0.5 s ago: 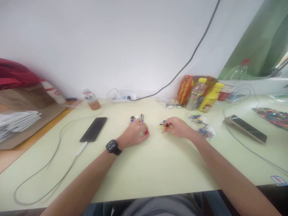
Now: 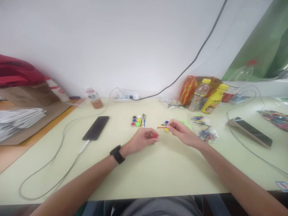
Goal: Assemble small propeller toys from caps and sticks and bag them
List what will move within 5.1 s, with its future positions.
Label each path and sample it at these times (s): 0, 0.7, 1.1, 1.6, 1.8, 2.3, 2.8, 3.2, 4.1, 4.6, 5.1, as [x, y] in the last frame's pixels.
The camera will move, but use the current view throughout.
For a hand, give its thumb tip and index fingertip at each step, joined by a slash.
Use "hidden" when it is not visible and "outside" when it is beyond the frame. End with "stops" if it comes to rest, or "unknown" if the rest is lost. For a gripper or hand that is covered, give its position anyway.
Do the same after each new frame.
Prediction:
thin red stick: [164, 127] [159, 137] [159, 138] [158, 138] [157, 140] [159, 137] [158, 135] [156, 133] stops
left hand: [161, 141]/[159, 139] [160, 141]/[163, 138] [160, 141]/[162, 140] [160, 142]/[162, 140] [159, 140]/[162, 138] [157, 137]/[157, 134] [157, 136]/[156, 133] [155, 133]/[154, 131] [153, 131]/[153, 129] stops
right hand: [167, 126]/[169, 131] [161, 139]/[162, 140] [161, 141]/[162, 142] [161, 139]/[162, 140] [162, 136]/[163, 137] [167, 132]/[166, 119] [169, 129]/[172, 143] [180, 122]/[177, 117] [179, 117]/[181, 116] [184, 115]/[188, 121] [176, 123]/[183, 129]

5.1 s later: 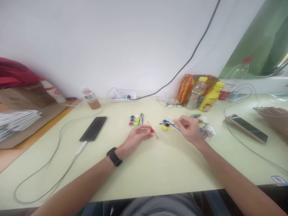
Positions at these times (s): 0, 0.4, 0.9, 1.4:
left hand: [151, 131]/[152, 128] [153, 133]/[154, 131] [147, 124]/[154, 130] [147, 125]/[155, 130]
right hand: [174, 121]/[180, 128] [161, 136]/[159, 131] stops

